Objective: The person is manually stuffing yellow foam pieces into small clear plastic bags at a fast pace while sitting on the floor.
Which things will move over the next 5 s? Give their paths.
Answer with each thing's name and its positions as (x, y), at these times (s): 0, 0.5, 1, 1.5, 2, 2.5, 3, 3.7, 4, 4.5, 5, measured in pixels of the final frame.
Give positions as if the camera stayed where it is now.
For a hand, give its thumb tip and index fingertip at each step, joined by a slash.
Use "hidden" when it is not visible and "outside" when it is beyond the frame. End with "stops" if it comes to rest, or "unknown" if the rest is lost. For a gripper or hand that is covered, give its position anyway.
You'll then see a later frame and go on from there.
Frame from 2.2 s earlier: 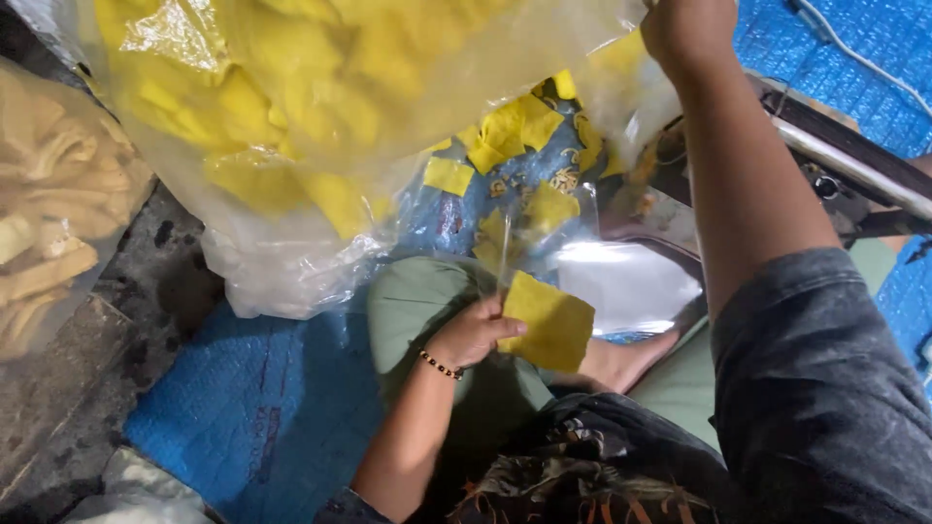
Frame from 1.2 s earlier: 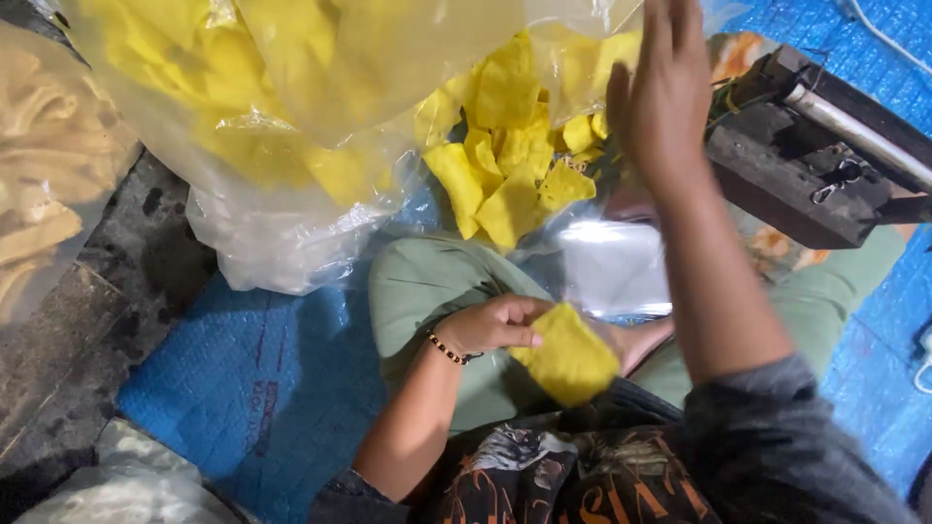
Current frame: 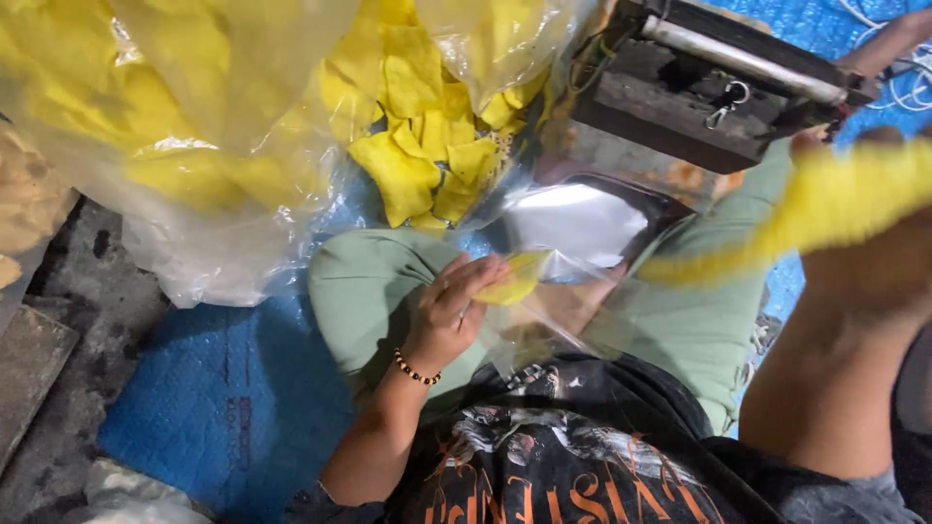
small clear bag with yellow piece: (521, 281) (585, 361) (578, 362) (578, 336) (594, 312) (589, 302) (685, 207) (676, 157) (678, 170) (643, 278) (626, 299)
yellow foam piece: (830, 204) (644, 319) (584, 352) (580, 336) (594, 309) (587, 303) (683, 211) (673, 161) (675, 174) (642, 281) (628, 301)
left hand: (487, 293)/(496, 261) (552, 362)/(578, 311) (571, 349)/(577, 318) (569, 333)/(575, 274) (553, 313)/(559, 310) (533, 301)/(546, 282) (665, 133)/(664, 140) (663, 63)/(663, 67) (683, 77)/(683, 86) (627, 215)/(634, 214) (636, 267)/(612, 248)
right hand: (923, 202)/(923, 195) (658, 296)/(642, 257) (610, 321)/(607, 315) (637, 301)/(634, 279) (665, 319)/(666, 313) (650, 316)/(661, 313) (798, 173)/(795, 172) (785, 120)/(779, 123) (784, 144)/(780, 138) (729, 237)/(724, 245) (610, 342)/(623, 293)

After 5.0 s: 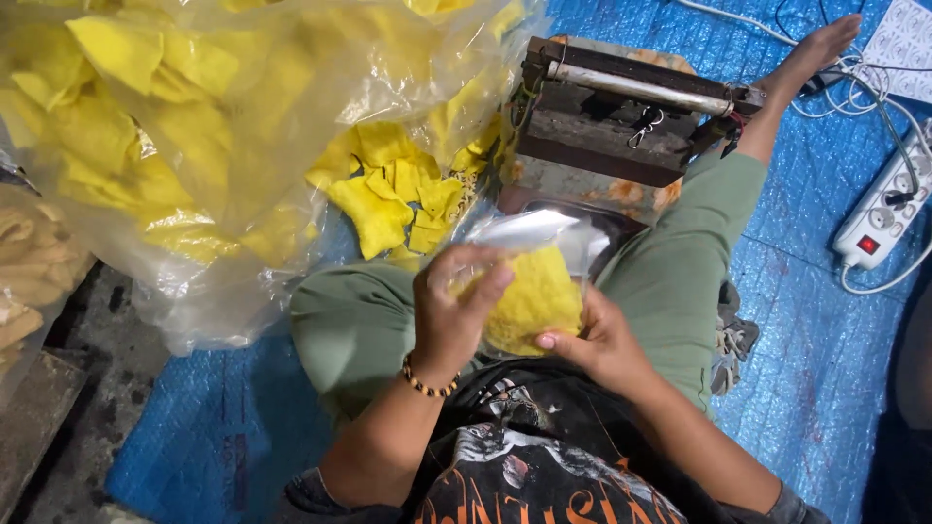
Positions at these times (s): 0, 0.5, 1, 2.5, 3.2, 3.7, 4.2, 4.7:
small clear bag with yellow piece: (533, 298) (605, 252) hidden hidden hidden hidden hidden hidden
yellow foam piece: (534, 300) (605, 255) hidden hidden hidden hidden hidden hidden
small clear plastic bag: hidden hidden hidden (534, 418) (430, 381) (368, 359) (346, 309) (331, 287)
yellow foam piece: (373, 214) (373, 214) (373, 214) (373, 214) (373, 214) (373, 214) (359, 235) (352, 208)
crumpled grey rag: (732, 338) (732, 338) (732, 338) (724, 325) (736, 355) stops
left hand: (513, 266)/(503, 252) (410, 282)/(432, 258) (510, 281)/(506, 245) (551, 380)/(573, 369) (517, 337)/(521, 323) (348, 333)/(349, 322) (321, 321)/(334, 302) (316, 321)/(310, 282)
right hand: (536, 342)/(545, 294) (667, 282)/(653, 270) (728, 304)/(743, 277) (709, 349)/(711, 345) (679, 365)/(690, 352) (619, 241)/(614, 224) (338, 224)/(326, 189) (366, 201)/(364, 185)

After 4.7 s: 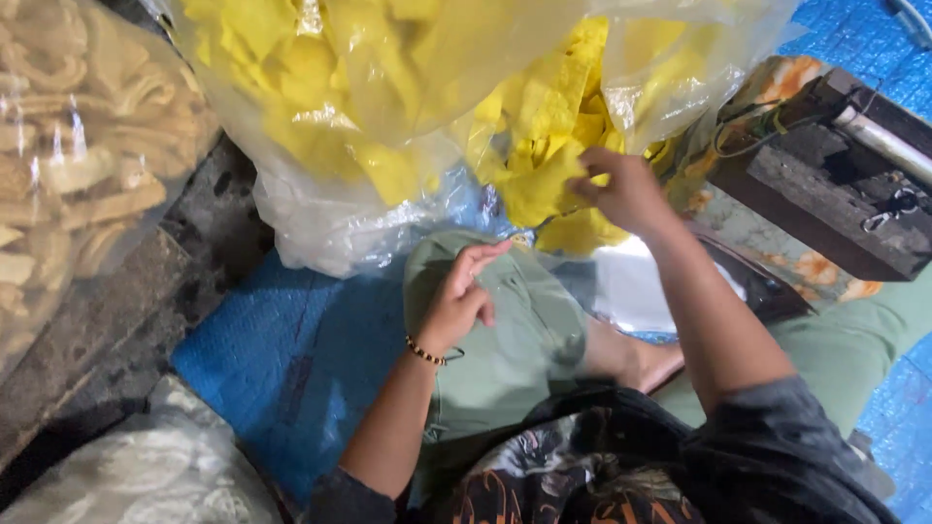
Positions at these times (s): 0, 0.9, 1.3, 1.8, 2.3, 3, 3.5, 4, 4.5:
small clear plastic bag: (513, 269) (684, 408) (759, 406) (592, 370) (591, 371) (648, 420) stops
yellow foam piece: (542, 186) (771, 431) (753, 392) (594, 380) (595, 378) (648, 434) (630, 464) (639, 470) (645, 471)
yellow foam piece: (582, 230) (582, 230) (582, 230) (582, 230) (606, 198) (703, 320) (615, 374) (608, 374) (606, 379)
left hand: (482, 298)/(493, 256) (665, 384)/(711, 361) (737, 440)/(787, 377) (576, 383)/(583, 361) (569, 398)/(580, 358) (630, 426)/(639, 372) (664, 443)/(638, 340) (660, 450)/(626, 329) (662, 460)/(624, 330)
right hand: (574, 188)/(577, 170) (824, 460)/(819, 458) (750, 418)/(757, 419) (694, 258)/(685, 250) (662, 206)/(667, 199) (795, 345)/(782, 319) (692, 417)/(688, 393) (671, 396)/(675, 388) (670, 394)/(677, 387)

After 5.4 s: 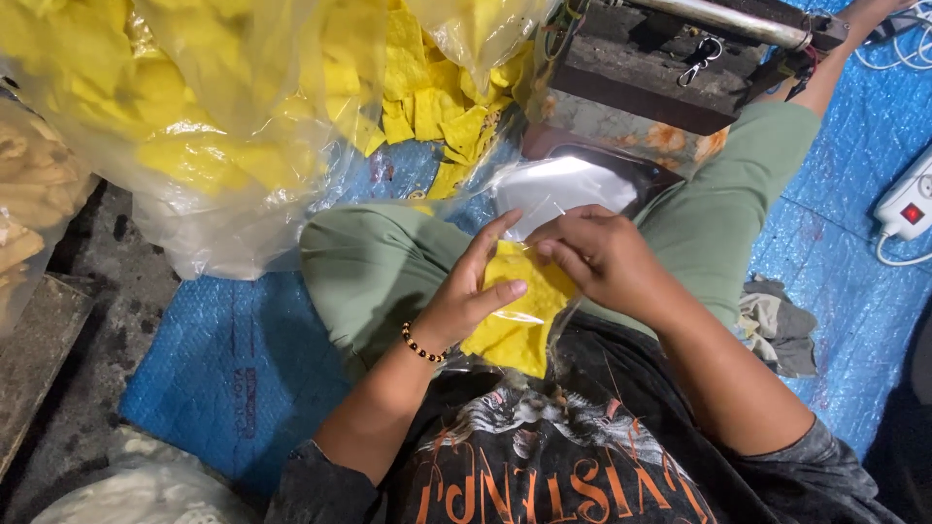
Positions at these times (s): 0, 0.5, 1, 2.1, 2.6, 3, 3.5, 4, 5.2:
small clear plastic bag: (524, 294) (525, 284) (539, 261) (666, 133) (666, 127) (666, 141) (608, 258) (620, 308) hidden
yellow foam piece: (514, 327) (519, 304) (531, 278) (655, 147) (656, 139) (654, 153) (598, 268) (611, 315) hidden
yellow foam piece: (521, 295) (526, 287) (536, 267) (667, 135) (667, 128) (669, 143) (610, 259) (627, 305) hidden
left hand: (519, 285)/(509, 208) (498, 271)/(511, 216) (473, 227)/(486, 221) (636, 48)/(636, 53) (636, 33)/(637, 36) (638, 66)/(635, 77) (550, 186)/(562, 190) (601, 269)/(616, 264) (509, 254)/(495, 231)
right hand: (542, 249)/(538, 247) (588, 238)/(584, 231) (613, 222)/(621, 232) (767, 92)/(765, 98) (771, 90)/(765, 85) (767, 116)/(772, 106) (708, 226)/(688, 227) (589, 330)/(598, 293) (707, 224)/(704, 214)

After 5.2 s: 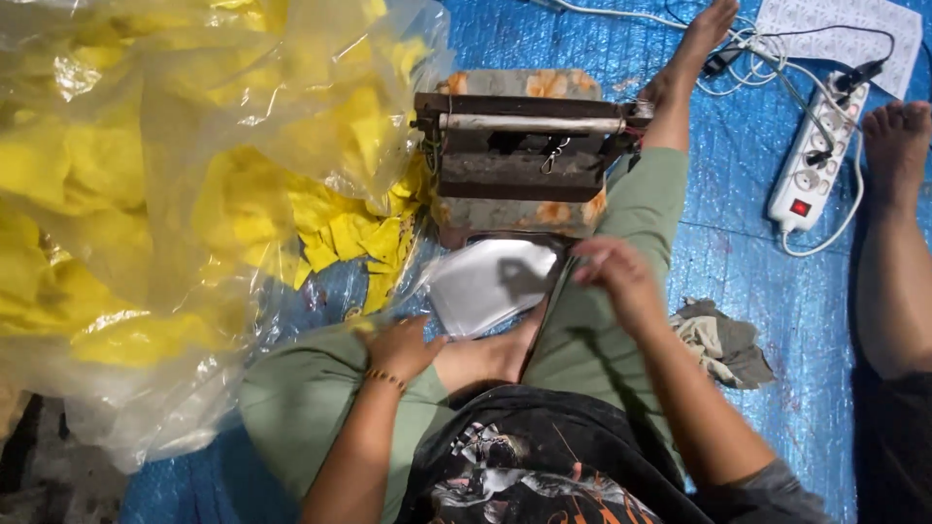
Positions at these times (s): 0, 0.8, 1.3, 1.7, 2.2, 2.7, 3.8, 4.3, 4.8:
small clear plastic bag: hidden (432, 327) (476, 370) (454, 373) (412, 365) (437, 324) (431, 413) (440, 367) (437, 358)
yellow foam piece: hidden hidden hidden (347, 268) (448, 356) (503, 263) (486, 330) (467, 312) (423, 357)
left hand: (444, 335)/(429, 317) (430, 359)/(431, 329) (447, 370)/(451, 342) (434, 359)/(442, 338) (401, 343)/(409, 314) (443, 373)/(430, 344) (412, 376)/(419, 362) (414, 370)/(409, 335) (416, 375)/(400, 318)
right hand: (594, 255)/(590, 246) (391, 267)/(383, 258) (357, 226)/(349, 193) (349, 246)/(349, 240) (443, 312)/(439, 311) (534, 236)/(539, 242) (508, 310)/(502, 270) (492, 322)/(518, 307) (441, 388)/(443, 367)

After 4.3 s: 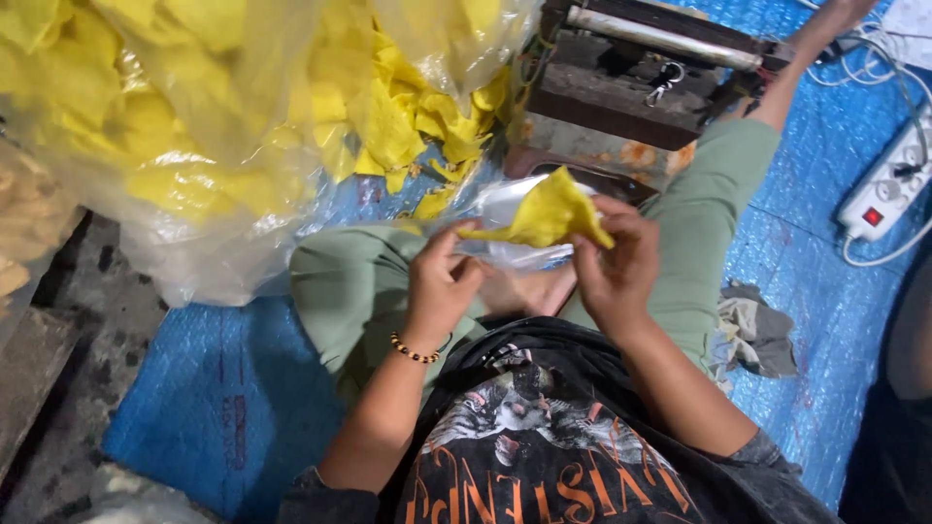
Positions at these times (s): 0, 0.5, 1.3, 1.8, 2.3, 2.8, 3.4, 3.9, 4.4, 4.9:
small clear plastic bag: (502, 265) (506, 253) (443, 327) (418, 297) (449, 282) (478, 292) (507, 330) (508, 321) (506, 319) (511, 313)
yellow foam piece: (550, 215) (489, 251) (445, 334) (418, 305) (451, 286) (472, 304) (489, 347) (486, 351) (487, 351) (491, 346)
yellow foam piece: hidden hidden (427, 121) (442, 109) (511, 140) (544, 244) (536, 298) (518, 301) (510, 301) (519, 292)
left hand: (475, 261)/(481, 225) (479, 264)/(482, 202) (442, 367)/(440, 303) (411, 327)/(406, 290) (434, 305)/(431, 257) (455, 307)/(465, 262) (475, 303)/(491, 279) (484, 315)/(490, 288) (506, 312)/(501, 301) (510, 293)/(508, 274)
right hand: (573, 233)/(608, 222) (499, 285)/(506, 265) (427, 149)/(419, 126) (463, 119)/(465, 95) (541, 142)/(556, 122) (602, 223)/(579, 213) (548, 261)/(554, 247) (534, 279)/(521, 268) (513, 317)/(503, 271) (530, 288)/(518, 257)

